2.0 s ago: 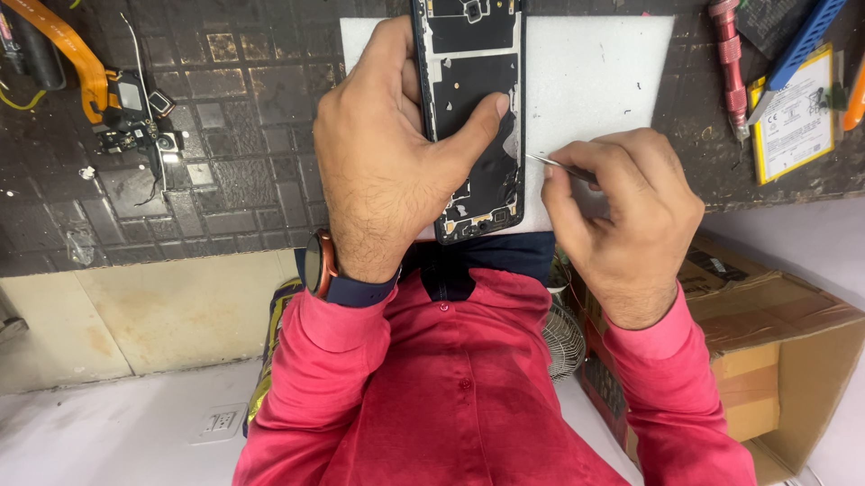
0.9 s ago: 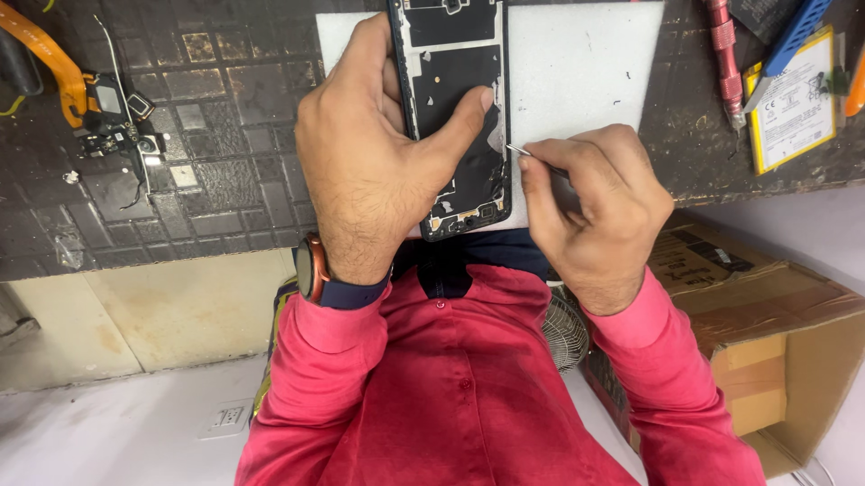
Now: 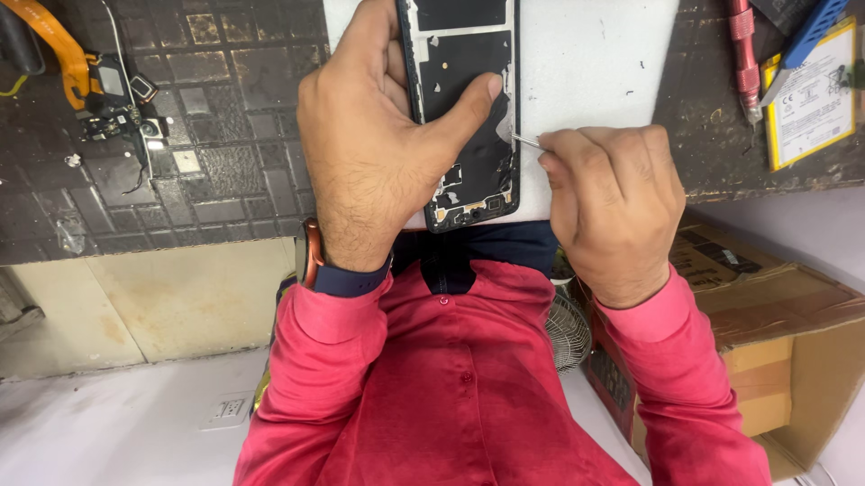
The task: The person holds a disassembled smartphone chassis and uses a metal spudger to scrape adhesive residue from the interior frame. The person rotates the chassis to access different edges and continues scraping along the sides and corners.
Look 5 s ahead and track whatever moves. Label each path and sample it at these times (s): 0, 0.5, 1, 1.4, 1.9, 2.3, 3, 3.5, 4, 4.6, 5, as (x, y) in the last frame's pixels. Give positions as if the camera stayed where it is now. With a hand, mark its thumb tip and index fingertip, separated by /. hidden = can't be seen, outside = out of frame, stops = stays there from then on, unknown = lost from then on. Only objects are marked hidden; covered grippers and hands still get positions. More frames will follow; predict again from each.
black smartphone chassis: (464, 81) (462, 89) (460, 103) (469, 90) (477, 110) (477, 89) (486, 83) (491, 85) (485, 77) stops
thin metal spudger: (547, 149) (551, 142) (557, 144) (563, 127) (573, 149) (583, 139) (597, 140) (603, 144) (600, 131) (593, 127) (593, 127)
left hand: (491, 73)/(440, 18) (490, 71)/(426, 4) (487, 87)/(427, 39) (509, 64)/outside (518, 76)/(447, 12) (532, 87)/(443, 23) (535, 80)/(451, 2) (545, 80)/outside (532, 85)/(447, 5) (535, 80)/(440, 10) (533, 73)/(442, 2)
right hand: (545, 149)/(552, 133) (554, 148)/(568, 136) (559, 151)/(577, 132) (567, 133)/(580, 118) (560, 152)/(584, 140) (582, 146)/(594, 130) (594, 146)/(604, 126) (596, 149)/(623, 125) (605, 139)/(621, 127) (598, 131)/(613, 112) (596, 131)/(611, 115)

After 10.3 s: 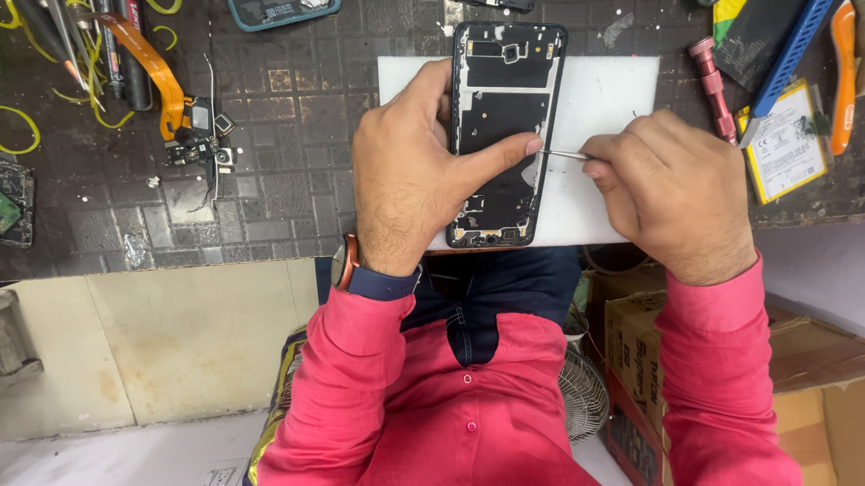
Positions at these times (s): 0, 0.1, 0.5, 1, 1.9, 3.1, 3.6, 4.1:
right hand: (586, 160)/(595, 152) (581, 156)/(592, 151) (584, 165)/(601, 156) (582, 165)/(599, 154) (571, 171)/(599, 153) (582, 154)/(593, 137) (591, 151)/(599, 139) (591, 146)/(599, 135)

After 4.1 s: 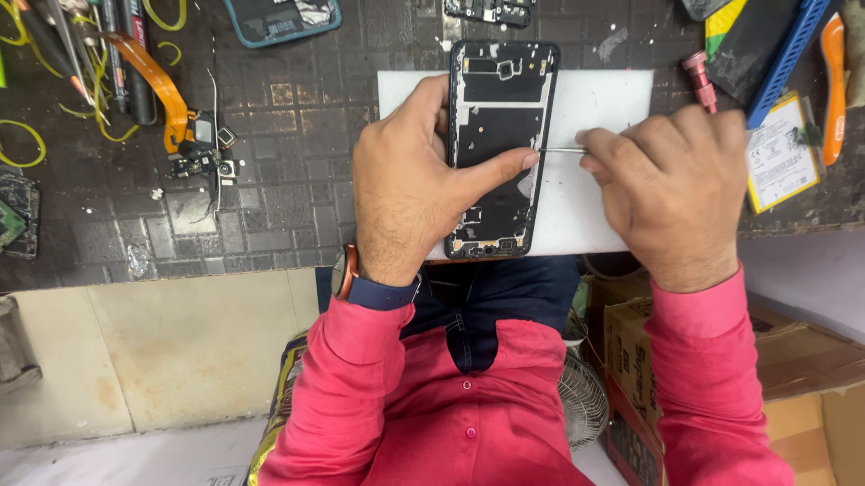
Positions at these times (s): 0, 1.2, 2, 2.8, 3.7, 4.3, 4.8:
black smartphone chassis: (499, 149) (497, 156) (496, 155) (491, 161) (500, 174) (493, 169) (494, 159)

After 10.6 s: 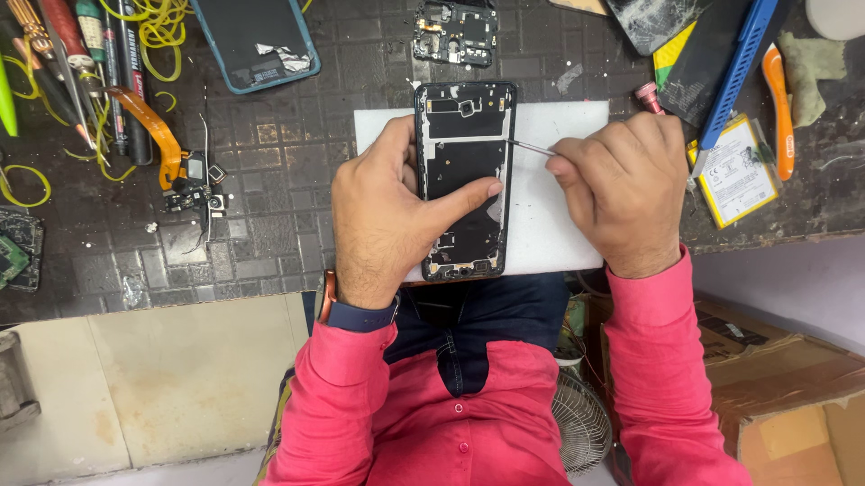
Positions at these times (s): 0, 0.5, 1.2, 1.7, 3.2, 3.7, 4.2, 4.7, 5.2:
left hand: (489, 184)/(437, 136) (490, 181)/(437, 132) (498, 184)/(438, 136) (495, 185)/(439, 137) (496, 184)/(436, 139) (494, 187)/(434, 143) (494, 186)/(434, 138) (494, 187)/(438, 151) (491, 195)/(435, 162)
right hand: (544, 159)/(563, 153) (548, 151)/(567, 145) (544, 149)/(566, 139) (545, 150)/(561, 139) (549, 146)/(555, 129) (548, 148)/(557, 129) (549, 143)/(559, 132) (548, 142)/(562, 131) (552, 144)/(575, 125)

